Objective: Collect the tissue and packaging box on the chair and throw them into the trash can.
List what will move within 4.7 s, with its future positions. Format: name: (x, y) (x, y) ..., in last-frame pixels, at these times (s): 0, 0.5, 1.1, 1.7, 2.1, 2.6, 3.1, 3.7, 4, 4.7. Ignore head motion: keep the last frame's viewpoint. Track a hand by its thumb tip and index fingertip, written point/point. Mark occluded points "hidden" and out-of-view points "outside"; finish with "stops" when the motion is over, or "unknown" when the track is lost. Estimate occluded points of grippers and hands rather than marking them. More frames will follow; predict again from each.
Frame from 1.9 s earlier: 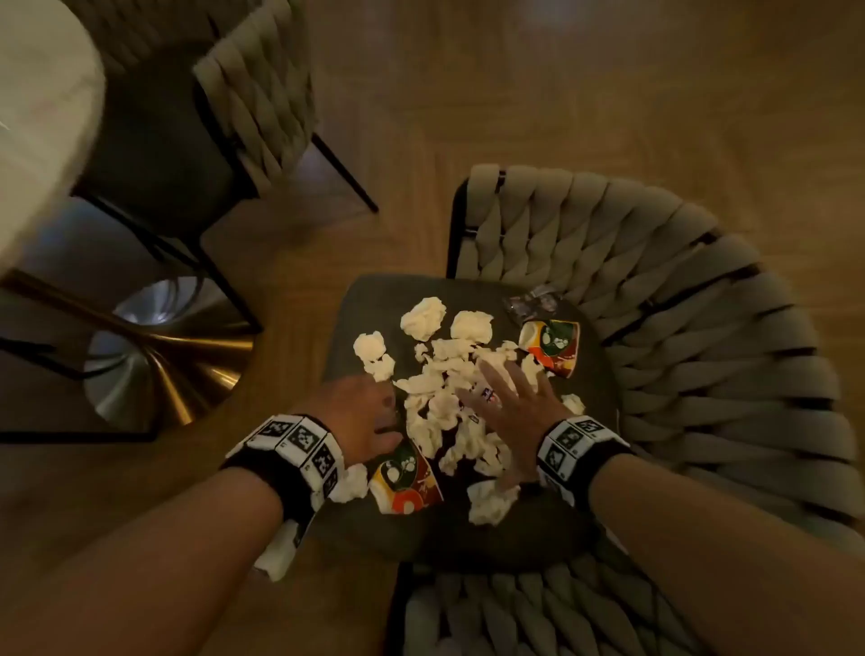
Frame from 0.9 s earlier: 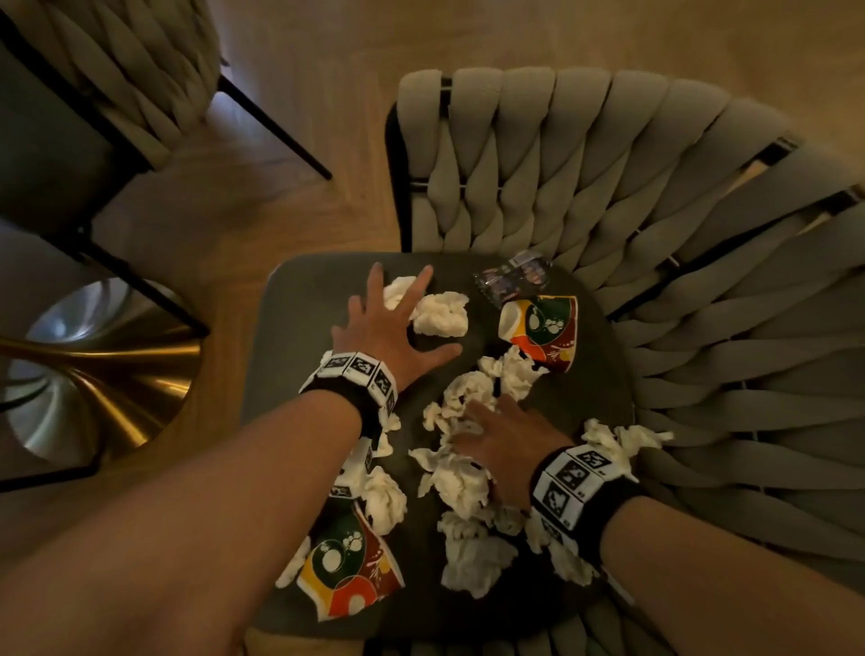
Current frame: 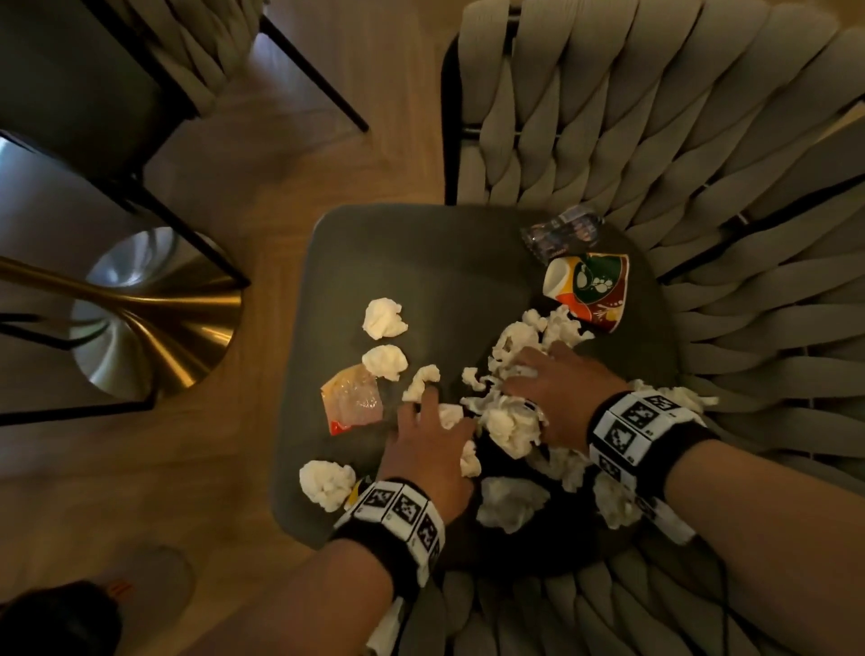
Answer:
large bunch of white tissues: (518, 399) (521, 396) (527, 408) (247, 460) hidden outside outside outside stops
small bunch of white tissues: (459, 436) (421, 348) (432, 349) outside outside outside outside outside outside hidden
left hand: (468, 482)/(473, 422) (437, 367)/(423, 337) (449, 380)/(442, 360) outside unknown
right hand: (542, 438)/(498, 389) (547, 436)/(504, 387) (556, 428)/(512, 385) (181, 562)/(171, 438) unknown

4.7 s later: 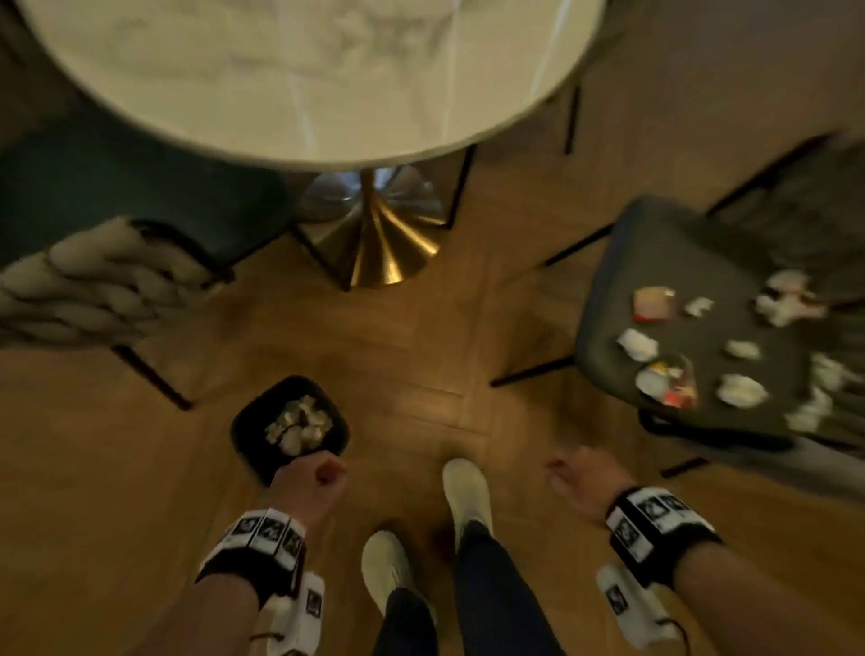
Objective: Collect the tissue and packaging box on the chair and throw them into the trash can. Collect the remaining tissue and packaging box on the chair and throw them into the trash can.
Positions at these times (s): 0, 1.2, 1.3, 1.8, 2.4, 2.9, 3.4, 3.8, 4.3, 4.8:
crushed colourful paper cup: (668, 383) (668, 383) (680, 398) (697, 339) (705, 324) (728, 336) (728, 339) (791, 393) (757, 405) (747, 402)
orange clear wrapper: (654, 304) (654, 304) (654, 304) (654, 304) (700, 312) (727, 327) (734, 345) hidden hidden hidden
crumpled white tissue: (638, 345) (650, 362) (652, 365) (679, 334) (685, 317) hidden hidden hidden hidden hidden
crumpled white tissue: (741, 391) (741, 391) (741, 391) (741, 391) (741, 391) (741, 391) (741, 391) (757, 398) (735, 403) (715, 407)
twisted white tissue: (819, 392) (819, 392) (819, 392) (802, 384) (727, 350) hidden hidden hidden hidden hidden
crumpled white tissue: (780, 310) (780, 310) (780, 310) (780, 310) (780, 310) (780, 310) (762, 316) (801, 339) (808, 338) (816, 275)
small white tissue scrap: (699, 307) (699, 307) (699, 307) (699, 307) (699, 307) (712, 309) (726, 311) hidden hidden hidden
left hand: (345, 480)/(348, 475) (683, 403)/(671, 367) (681, 403)/(672, 375) (691, 348)/(701, 324) (698, 333)/(713, 307) (728, 343)/(727, 306) (731, 340)/(727, 320) (786, 391)/(798, 382) (745, 396)/(750, 383) (746, 399)/(744, 380)
right hand: (547, 477)/(544, 470) (824, 425)/(837, 354) (827, 435)/(830, 354) (812, 384)/(800, 365) (749, 366)/(723, 339) (802, 343)/(794, 295) (771, 330)/(758, 309) (812, 353)/(794, 334) (815, 352)/(803, 332) (807, 291)/(811, 270)

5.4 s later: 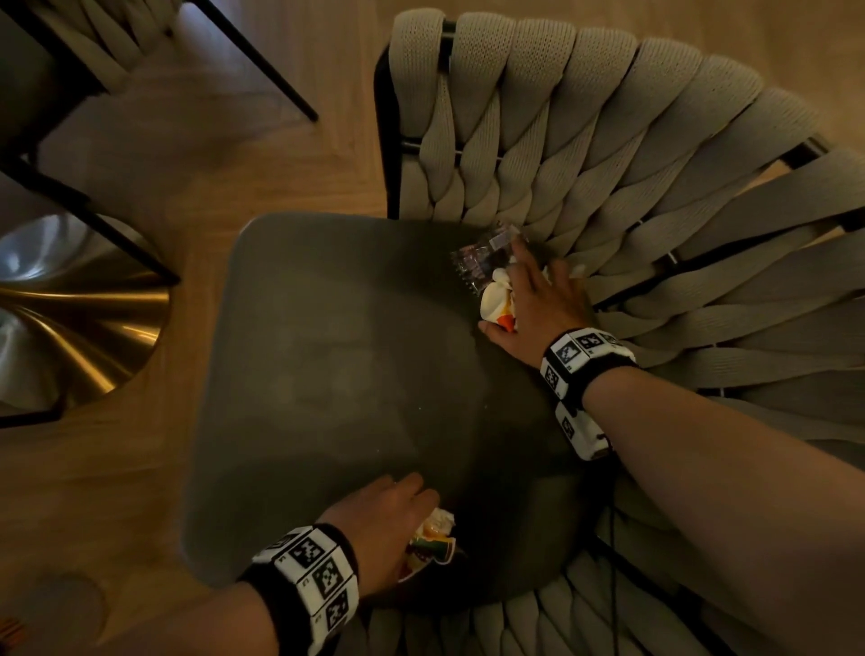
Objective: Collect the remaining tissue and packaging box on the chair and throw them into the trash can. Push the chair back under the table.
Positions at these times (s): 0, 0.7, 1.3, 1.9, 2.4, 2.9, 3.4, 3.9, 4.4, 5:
crushed colourful paper cup: (430, 548) (409, 530) outside outside outside outside outside stops
crushed colourful paper cup: (500, 306) (486, 294) outside outside outside hidden hidden hidden hidden hidden
dark plastic wrapper: (485, 257) (469, 267) outside outside outside hidden hidden hidden hidden hidden
crumpled white tissue: (438, 522) (413, 500) outside outside outside outside hidden hidden hidden hidden
left hand: (425, 549)/(439, 498) (401, 533)/(419, 480) outside outside outside outside outside outside unknown
right hand: (484, 330)/(504, 270) (470, 325)/(492, 267) outside outside outside outside outside outside unknown

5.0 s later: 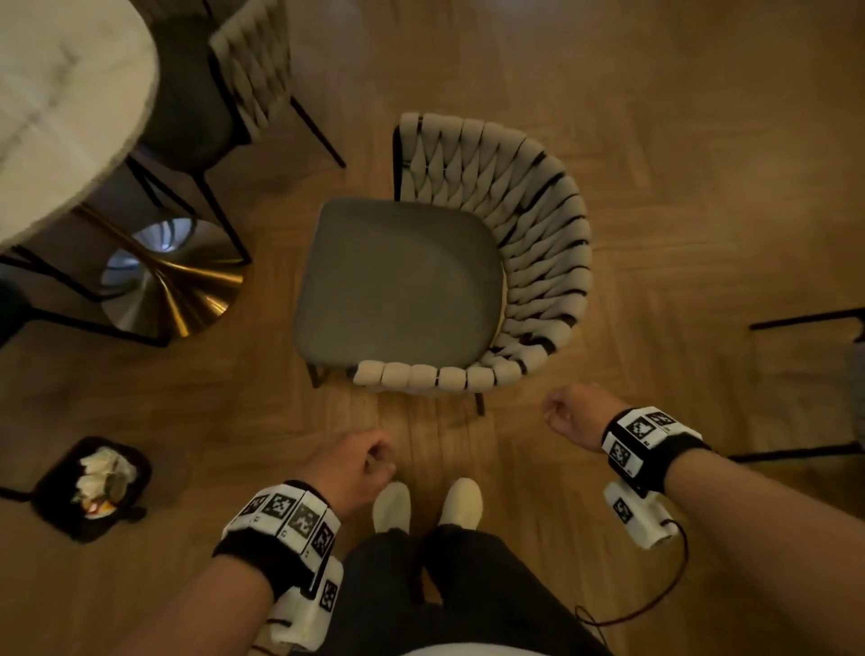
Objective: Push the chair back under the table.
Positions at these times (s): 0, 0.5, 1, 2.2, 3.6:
grey woven-back chair: (446, 271) (446, 271) (427, 282) (359, 336) (251, 318)
left hand: (396, 464)/(399, 453) (499, 372)/(495, 365) (597, 290)/(562, 301) (463, 398)/(418, 409) (277, 375)/(247, 392)
right hand: (546, 416)/(546, 417) (578, 296)/(570, 290) (597, 256)/(562, 241) (486, 354)/(478, 327) (307, 329)/(328, 306)

